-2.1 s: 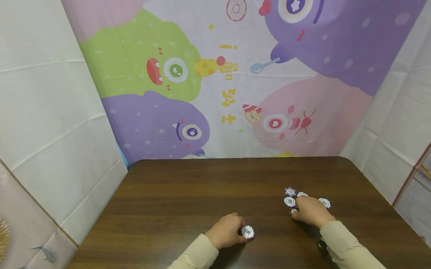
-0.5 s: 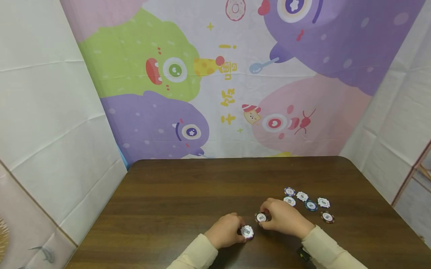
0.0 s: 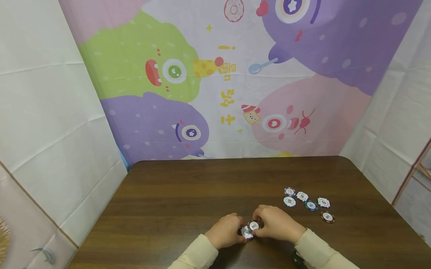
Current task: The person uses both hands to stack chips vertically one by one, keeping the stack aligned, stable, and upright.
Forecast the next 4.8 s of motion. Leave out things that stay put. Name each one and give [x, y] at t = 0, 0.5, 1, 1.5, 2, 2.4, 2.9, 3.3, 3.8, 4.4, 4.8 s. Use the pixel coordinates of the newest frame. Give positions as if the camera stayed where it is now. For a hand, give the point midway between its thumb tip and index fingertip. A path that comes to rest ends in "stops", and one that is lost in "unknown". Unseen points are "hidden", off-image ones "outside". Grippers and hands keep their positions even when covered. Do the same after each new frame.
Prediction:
brown poker chip: [254, 226] [250, 229] stops
right hand: [250, 222] [247, 226] [244, 228] [243, 228] [246, 219] [256, 204] [272, 195] [282, 197] [285, 200] stops

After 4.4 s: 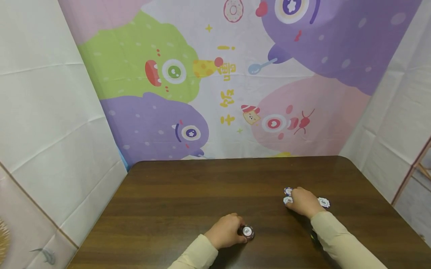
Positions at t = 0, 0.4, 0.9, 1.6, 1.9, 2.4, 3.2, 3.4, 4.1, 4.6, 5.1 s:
light blue and white poker chip: [288, 201] [288, 201] [287, 201] [275, 201] [267, 206] [256, 215] [249, 229] stops
right hand: [285, 201] [285, 201] [285, 201] [270, 199] [263, 203] [253, 212] [246, 224] [245, 226] [244, 227] [245, 222] [256, 204]

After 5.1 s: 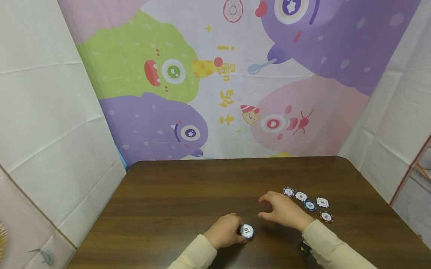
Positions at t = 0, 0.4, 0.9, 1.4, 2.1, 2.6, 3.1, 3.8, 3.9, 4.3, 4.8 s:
purple poker chip: [288, 191] [288, 191] [288, 191] [288, 192] [288, 192] [288, 191] [287, 192] [284, 192] [282, 192] [273, 195] [261, 204]
right hand: [255, 204] [267, 193] [279, 187] [285, 193] [286, 194] [284, 191] [284, 192] [281, 192] [279, 193] [269, 193] [257, 202]

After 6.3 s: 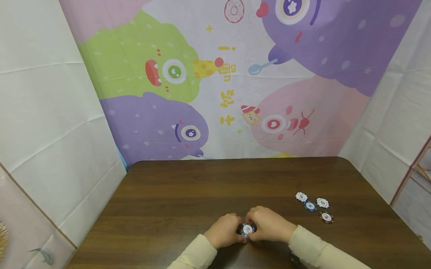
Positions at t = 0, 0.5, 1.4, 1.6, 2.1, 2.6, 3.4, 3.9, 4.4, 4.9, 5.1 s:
white poker chip: [302, 197] [302, 197] [302, 197] [302, 197] [302, 197] [302, 197] [301, 196] [300, 196] [299, 196] [296, 195] [292, 195]
right hand: [245, 225] [244, 227] [249, 220] [256, 215] [273, 200] [290, 192] [298, 198] [296, 197] [295, 197] [292, 197] [288, 196]

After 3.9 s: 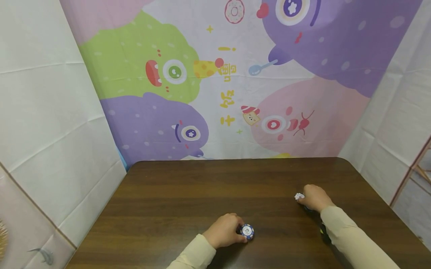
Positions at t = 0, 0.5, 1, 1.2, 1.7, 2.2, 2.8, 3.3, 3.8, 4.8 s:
white poker chip: [300, 197] [299, 197] [296, 196] [292, 195] [278, 198] [263, 206] [252, 217] [248, 226] [247, 229] [248, 230]
right hand: [296, 198] [295, 197] [292, 197] [288, 196] [274, 197] [261, 204] [250, 214] [246, 222] [246, 226] [245, 226]

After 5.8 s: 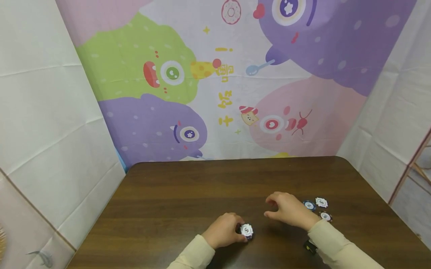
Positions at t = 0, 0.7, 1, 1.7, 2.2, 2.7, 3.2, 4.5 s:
dark blue poker chip: [309, 205] hidden hidden [308, 204] [308, 205] [305, 204] [291, 201] [252, 221]
right hand: [261, 205] [289, 196] [297, 197] [303, 204] [303, 204] [300, 204] [286, 198] [248, 218]

